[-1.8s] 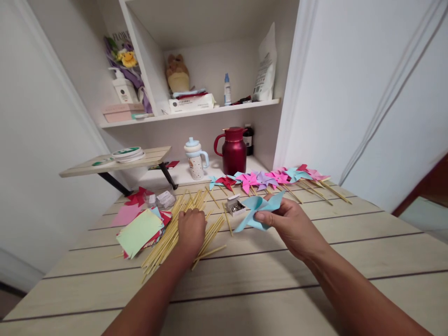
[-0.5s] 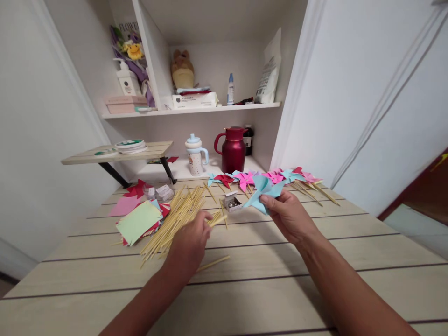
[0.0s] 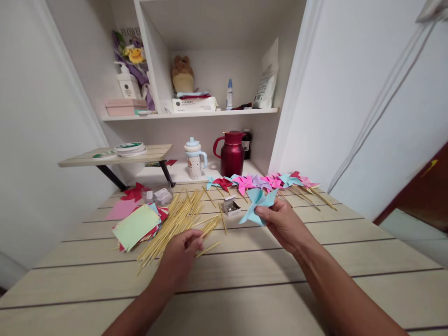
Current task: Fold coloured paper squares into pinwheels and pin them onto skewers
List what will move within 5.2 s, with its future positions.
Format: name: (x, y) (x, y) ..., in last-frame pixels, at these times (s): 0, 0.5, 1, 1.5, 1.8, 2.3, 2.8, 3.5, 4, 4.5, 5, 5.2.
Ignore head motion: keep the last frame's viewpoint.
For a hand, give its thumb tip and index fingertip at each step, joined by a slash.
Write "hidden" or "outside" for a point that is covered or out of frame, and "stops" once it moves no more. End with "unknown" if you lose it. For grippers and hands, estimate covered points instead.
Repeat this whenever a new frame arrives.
light blue paper pinwheel: (258, 203) (249, 215) (245, 232) (241, 237) (240, 239) (257, 204) (262, 201) (258, 205) (262, 206) (257, 209) (251, 214) (251, 215)
bamboo skewer: hidden (210, 234) (207, 228) (204, 231) (203, 232) (198, 228) (199, 298) (191, 259) (198, 240) (204, 224) (200, 231) (203, 229)
left hand: (202, 239)/(207, 238) (219, 219)/(220, 216) (214, 223)/(211, 220) (212, 226)/(213, 223) (210, 222)/(209, 220) (201, 227)/(203, 233) (188, 288)/(203, 288) (196, 284)/(202, 272) (203, 271)/(213, 278) (205, 216)/(206, 218) (202, 220)/(204, 217) (205, 219)/(210, 216)
right hand: (255, 209)/(256, 206) (248, 217)/(250, 216) (250, 227)/(242, 225) (247, 230)/(238, 231) (248, 230)/(239, 230) (257, 206)/(262, 206) (260, 204)/(266, 203) (257, 209)/(263, 208) (260, 210)/(266, 209) (257, 210)/(261, 211) (250, 214)/(254, 218) (249, 215)/(253, 218)

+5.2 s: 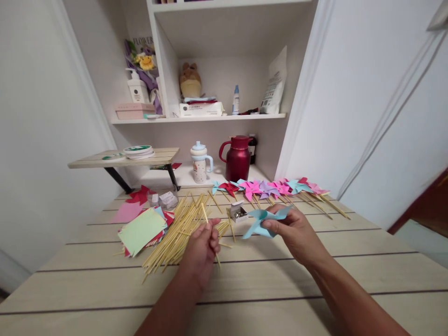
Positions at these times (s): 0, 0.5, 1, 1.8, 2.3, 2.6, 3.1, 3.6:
light blue paper pinwheel: (263, 221) (265, 239) (259, 234) (260, 221) (266, 206) (266, 206) (276, 208) (255, 226)
bamboo skewer: (211, 235) (223, 228) (200, 218) (220, 228) (246, 247) (239, 244) (246, 248) (239, 241)
left hand: (212, 224)/(218, 221) (229, 228)/(228, 227) (203, 217)/(203, 215) (227, 228)/(229, 235) (250, 244)/(255, 242) (247, 242)/(240, 218) (241, 238)/(251, 240) (246, 245)/(247, 248)
right hand: (261, 222)/(265, 224) (263, 235)/(261, 235) (261, 231)/(261, 230) (263, 222)/(258, 222) (267, 210)/(263, 208) (266, 211)/(261, 206) (274, 212)/(269, 207) (256, 229)/(260, 226)

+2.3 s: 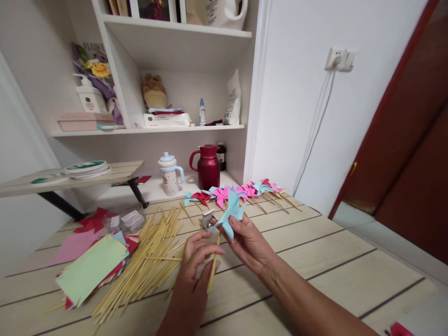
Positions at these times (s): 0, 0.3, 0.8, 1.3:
light blue paper pinwheel: (230, 215) (231, 215) (238, 215) (221, 238)
left hand: (217, 258)/(222, 254) (215, 255)/(209, 230) (210, 252)/(221, 252) (214, 259)/(217, 261)
right hand: (230, 219)/(228, 217) (230, 220)/(226, 215) (236, 220)/(233, 215) (222, 241)/(226, 235)

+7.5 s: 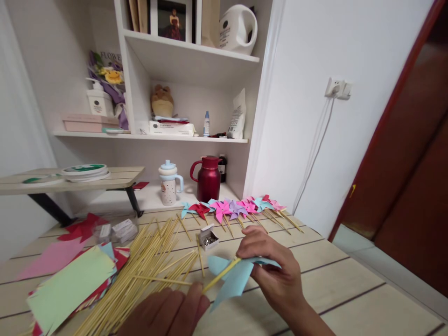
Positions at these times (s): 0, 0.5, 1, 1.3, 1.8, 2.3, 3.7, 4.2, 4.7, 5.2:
light blue paper pinwheel: (238, 271) (240, 272) (239, 278) (239, 273) (233, 266) (207, 231) (201, 235) (165, 231) (171, 231) (181, 230)
bamboo skewer: hidden (219, 276) (213, 280) (217, 278) (212, 270) (170, 274) (186, 291) (171, 283) (178, 287) (185, 285)
right hand: (242, 260)/(241, 260) (248, 260)/(242, 260) (247, 271)/(240, 269) (248, 261)/(241, 263) (245, 260)/(246, 245) (242, 253)/(261, 217) (231, 243)/(222, 234) (207, 264)/(205, 262) (188, 295)/(186, 287) (181, 308)/(188, 316)

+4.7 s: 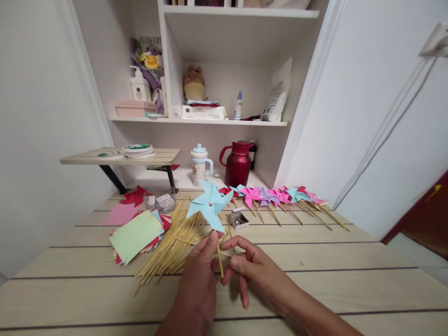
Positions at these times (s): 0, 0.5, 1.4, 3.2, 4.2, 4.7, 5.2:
light blue paper pinwheel: (210, 204) (220, 205) (222, 204) (236, 193) (321, 190) (318, 191) (302, 186)
bamboo skewer: (218, 250) (226, 250) (226, 249) (238, 233) (329, 214) (334, 216) (309, 208)
left hand: (219, 231)/(223, 236) (226, 233)/(232, 240) (220, 232)/(211, 228) (192, 230)/(189, 223) (248, 265)/(250, 260) (245, 271)/(250, 274) (246, 273)/(252, 276)
right hand: (228, 258)/(223, 253) (222, 266)/(226, 274) (222, 263)/(226, 271) (231, 252)/(230, 257) (317, 229)/(315, 226) (325, 227)/(326, 223) (304, 221)/(306, 217)

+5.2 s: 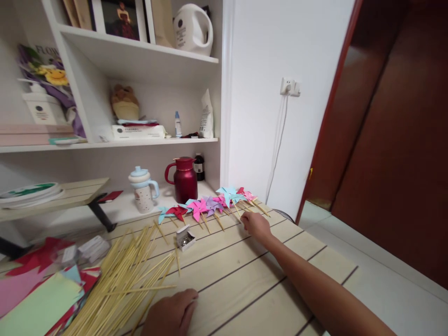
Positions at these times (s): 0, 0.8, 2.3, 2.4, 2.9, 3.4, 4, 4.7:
light blue paper pinwheel: (230, 196) (202, 192) (183, 208) (180, 208) (180, 211) stops
bamboo skewer: (238, 213) (207, 214) (189, 224) (186, 225) (185, 228) stops
left hand: (189, 303)/(198, 302) (185, 302)/(191, 304) (173, 280)/(181, 272) (181, 319)/(190, 312) (202, 332)/outside (189, 333)/(190, 334) (165, 310)/(176, 298) (132, 289)/(144, 280)
right hand: (240, 223)/(242, 219) (208, 230)/(209, 226) (194, 233)/(197, 229) (191, 236)/(194, 232) (187, 237)/(191, 235) unknown

